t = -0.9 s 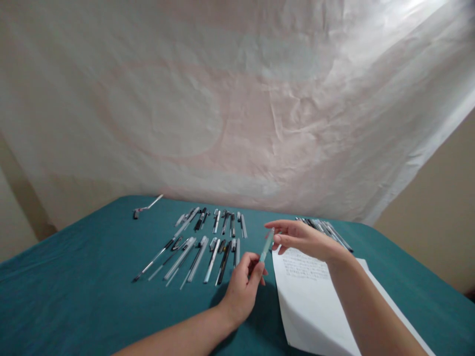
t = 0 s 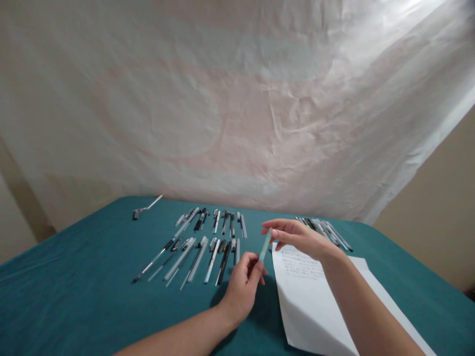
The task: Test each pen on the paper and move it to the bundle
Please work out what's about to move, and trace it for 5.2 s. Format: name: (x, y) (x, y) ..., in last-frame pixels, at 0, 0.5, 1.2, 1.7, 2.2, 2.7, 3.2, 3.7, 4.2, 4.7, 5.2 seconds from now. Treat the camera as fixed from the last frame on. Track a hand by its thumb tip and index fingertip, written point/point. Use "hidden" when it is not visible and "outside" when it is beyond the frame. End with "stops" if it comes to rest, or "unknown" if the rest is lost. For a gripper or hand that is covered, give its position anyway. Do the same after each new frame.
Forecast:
light turquoise pen: (263, 255) (262, 256) (260, 254) (260, 258) (256, 257) (281, 281) (282, 281) (283, 282) (330, 252) (352, 275) (352, 276)
left hand: (262, 262)/(264, 267) (263, 262)/(264, 265) (261, 260)/(262, 263) (262, 263)/(260, 268) (259, 256)/(258, 260) (287, 298)/(288, 284) (296, 318)/(291, 292) (296, 321)/(292, 296) (292, 311)/(298, 293) (294, 327)/(300, 297) (293, 332)/(298, 298)
right hand: (271, 234)/(264, 233) (271, 235)/(264, 235) (269, 233)/(261, 235) (262, 235)/(267, 240) (271, 233)/(264, 224) (286, 283)/(272, 265) (279, 284)/(270, 270) (277, 284)/(270, 272) (311, 249)/(305, 247) (329, 269)/(327, 274) (329, 272)/(332, 281)

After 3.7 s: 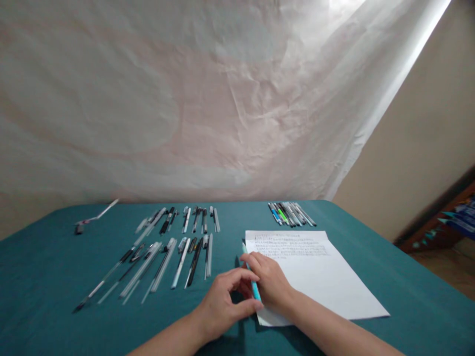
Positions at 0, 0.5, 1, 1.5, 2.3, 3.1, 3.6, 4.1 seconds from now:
light turquoise pen: (251, 272) (291, 234) (311, 251) (311, 252) (311, 253) (312, 253) (312, 253) (316, 251)
left hand: (262, 308)/(258, 284) (258, 300)/(265, 279) (261, 314)/(267, 283) (260, 319)/(266, 284) stops
right hand: (247, 275)/(240, 264) (276, 235)/(272, 233) (294, 249)/(293, 254) (295, 251)/(298, 259) (295, 253)/(297, 260) (296, 253)/(299, 260) (297, 253)/(300, 260) (299, 249)/(302, 259)

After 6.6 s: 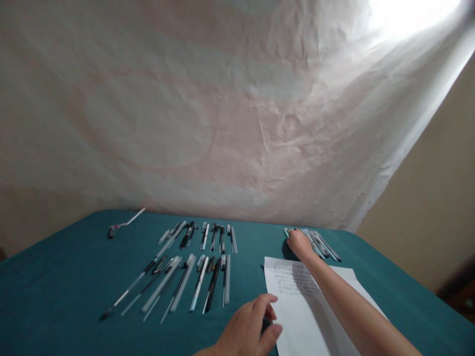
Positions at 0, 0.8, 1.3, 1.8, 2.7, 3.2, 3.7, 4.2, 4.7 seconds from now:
translucent gray pen barrel: (235, 240) (233, 235) (246, 235) (258, 265) (226, 261) (225, 265) (237, 277) (231, 274) (236, 280)
thin black ink refill: hidden (231, 236) (243, 234) (254, 261) (279, 277) (277, 276) (273, 284) hidden hidden
left hand: (278, 331)/(277, 304) (262, 301)/(265, 293) (257, 292)/(258, 288) (262, 289)/(262, 294) (243, 265)/(240, 264) (241, 265)/(239, 266) (255, 283)/(251, 280) (246, 276)/(243, 272) (252, 284)/(249, 281)
right hand: (291, 239)/(291, 238) (236, 242)/(239, 234) (247, 247)/(246, 249) (254, 280)/(254, 282) (294, 284)/(289, 291) (293, 283)/(286, 289) (284, 287)/(279, 291) (254, 248)/(252, 250) (231, 236)/(228, 235)

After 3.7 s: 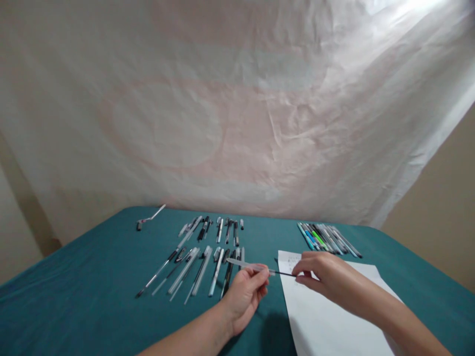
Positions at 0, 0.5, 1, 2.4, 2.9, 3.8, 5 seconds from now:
translucent gray pen barrel: (250, 266) (241, 262) (241, 264) (258, 269) (257, 271) (260, 273) (262, 272)
small black pen end plug: (242, 227) (242, 227) (241, 229) (286, 278) (283, 282) (284, 286) (286, 286)
left hand: (268, 273)/(264, 269) (259, 265)/(256, 262) (265, 273)/(262, 271) (272, 276)/(268, 274) (276, 281)/(272, 279) (278, 285)/(274, 282) (279, 284)/(276, 282)
right hand: (297, 276)/(292, 281) (267, 240)/(264, 242) (244, 229)/(241, 229) (290, 287)/(285, 281) (288, 293)/(283, 287) (287, 291)/(285, 296) (288, 288)/(287, 305)

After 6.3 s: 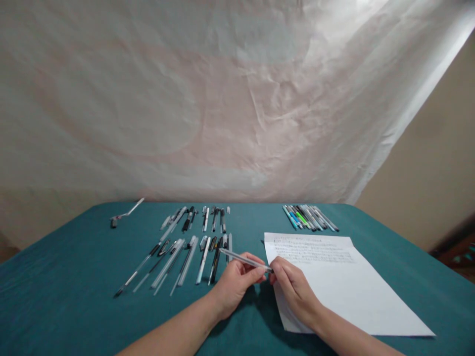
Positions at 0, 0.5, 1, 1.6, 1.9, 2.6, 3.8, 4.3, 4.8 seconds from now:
translucent gray pen barrel: (245, 260) (244, 260) (265, 261) (321, 240) (338, 250) (340, 255) (340, 255) (339, 255) (343, 255)
small black pen end plug: (272, 269) (270, 269) (305, 259) (346, 248) (362, 249) (362, 251) (360, 251) (359, 250) (368, 255)
left hand: (266, 269)/(264, 268) (265, 270)/(264, 269) (272, 273)/(274, 295) (283, 302)/(291, 293) (285, 313)/(291, 290) unknown
right hand: (276, 268)/(273, 283) (274, 273)/(271, 282) (277, 270)/(267, 255) (306, 236)/(296, 232) (318, 247)/(316, 251) (323, 254)/(326, 262) (322, 255)/(326, 263) (324, 255)/(327, 262) (322, 251)/(324, 258)

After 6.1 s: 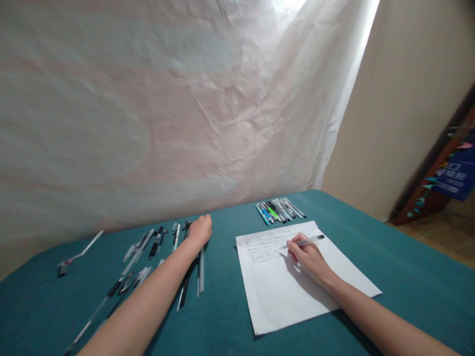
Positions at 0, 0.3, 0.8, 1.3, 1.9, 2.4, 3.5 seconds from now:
translucent gray pen barrel: (304, 242) (304, 242) (280, 294) (277, 294) (274, 296) (272, 298) (251, 219)
small black pen end plug: (321, 236) (321, 235) (313, 326) (308, 322) (304, 331) (298, 333) hidden
clear pen cap: (203, 218) (231, 237) (243, 265) (242, 267) (245, 271) (241, 273) (232, 213)
left hand: (213, 227)/(211, 223) (230, 242)/(230, 241) (246, 261)/(246, 263) (243, 260)/(246, 266) (247, 265)/(251, 266) (245, 265)/(249, 266) (223, 257)/(221, 251)
right hand: (290, 242)/(292, 249) (290, 241)/(291, 249) (280, 302)/(262, 284) (280, 299)/(264, 291) (274, 296)/(260, 296) (271, 297)/(257, 298) (258, 223)/(260, 224)

